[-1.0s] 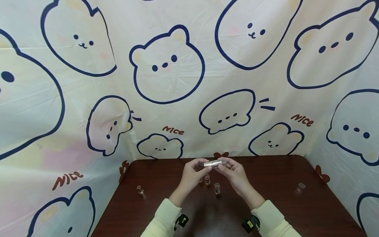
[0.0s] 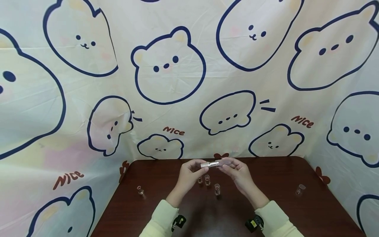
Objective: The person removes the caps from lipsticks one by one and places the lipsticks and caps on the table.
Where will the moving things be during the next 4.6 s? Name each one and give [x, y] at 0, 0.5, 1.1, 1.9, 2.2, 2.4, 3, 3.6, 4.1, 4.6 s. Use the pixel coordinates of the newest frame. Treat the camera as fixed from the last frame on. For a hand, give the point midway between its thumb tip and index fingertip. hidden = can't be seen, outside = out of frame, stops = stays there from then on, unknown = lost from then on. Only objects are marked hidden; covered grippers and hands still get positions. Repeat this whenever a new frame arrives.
silver lipstick tube: [210, 165] [205, 165] [200, 165] [196, 166] [194, 167] [193, 166] [188, 168] [183, 171] [177, 173] [171, 175]
clear lipstick cap: [223, 163] [228, 161] [232, 161] [243, 163] [248, 164] [251, 165] [257, 165] [261, 167] [265, 170] [271, 172]
left hand: [204, 166] [199, 166] [195, 168] [190, 168] [189, 168] [188, 168] [184, 168] [178, 172] [172, 176] [167, 178]
right hand: [218, 162] [224, 159] [228, 160] [239, 162] [244, 163] [247, 164] [254, 165] [258, 165] [262, 168] [267, 172]

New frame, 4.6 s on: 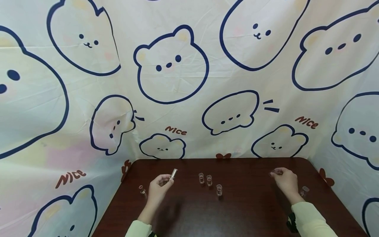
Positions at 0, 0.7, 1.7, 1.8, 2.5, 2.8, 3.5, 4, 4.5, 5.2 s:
silver lipstick tube: [173, 175] [165, 179] [160, 183] [160, 183] [162, 181] [162, 181] [162, 182] stops
clear lipstick cap: [274, 173] [279, 178] [283, 179] [283, 180] stops
left hand: [168, 178] [162, 182] [159, 185] [159, 185] [160, 184] [160, 183] [159, 184] stops
right hand: [270, 173] [275, 179] [278, 182] [279, 182] [279, 184] [279, 184] [279, 184] [279, 187] [279, 184] [244, 174]

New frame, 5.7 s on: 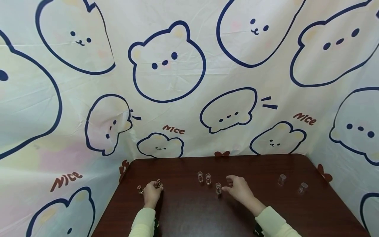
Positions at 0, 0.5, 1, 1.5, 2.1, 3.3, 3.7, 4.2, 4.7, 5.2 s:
silver lipstick tube: [219, 190] [218, 190] [218, 189] [219, 186] [220, 178] [220, 167] [222, 164] [224, 163] stops
clear lipstick cap: [219, 186] [218, 186] [219, 186] [221, 183] [225, 176] [228, 166] [231, 163] stops
left hand: [157, 186] [157, 186] [157, 186] [157, 187] [156, 186] [157, 186] [157, 182] [160, 176] [174, 167] [190, 164]
right hand: [220, 183] [212, 190] [213, 190] [214, 187] [216, 179] [224, 167] [225, 164] stops

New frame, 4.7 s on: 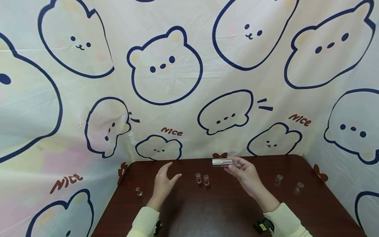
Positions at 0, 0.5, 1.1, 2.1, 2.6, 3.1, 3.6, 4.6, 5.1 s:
silver lipstick tube: [221, 162] [221, 162] [218, 164] [216, 166] [215, 166] [209, 163] [202, 165] [192, 166] [187, 169]
clear lipstick cap: [230, 162] [230, 162] [227, 164] [225, 166] [224, 166] [229, 162] [235, 162] [244, 161] [247, 163]
left hand: [172, 169] [188, 165] [206, 166] [212, 166] [211, 167] [204, 165] [197, 166] [187, 165] [183, 170]
right hand: [224, 162] [224, 163] [221, 164] [219, 166] [217, 166] [223, 163] [230, 161] [240, 162] [243, 163]

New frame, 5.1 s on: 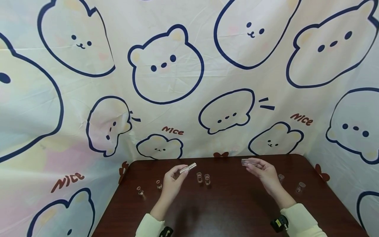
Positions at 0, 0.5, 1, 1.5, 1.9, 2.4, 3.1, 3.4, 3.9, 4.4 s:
silver lipstick tube: [188, 169] [185, 174] [180, 180] [174, 186] [170, 191] [167, 193] [161, 194] [157, 193] [153, 192] [151, 191]
clear lipstick cap: [248, 162] [252, 166] [255, 169] [258, 171] [259, 173] [262, 172] stops
left hand: [184, 169] [181, 175] [176, 182] [170, 187] [166, 193] [163, 194] [157, 197] [154, 197] [150, 194] [149, 193]
right hand: [244, 162] [249, 165] [252, 169] [255, 171] [255, 173] [257, 174] [259, 174] stops

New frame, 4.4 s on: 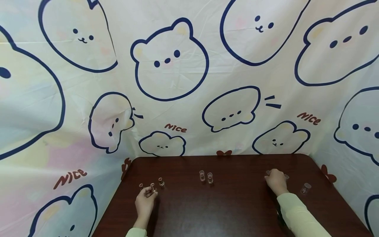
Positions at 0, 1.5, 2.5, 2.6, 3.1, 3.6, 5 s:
right hand: [263, 176] [264, 177] [239, 164] [235, 165] [214, 175] [206, 179] [206, 179]

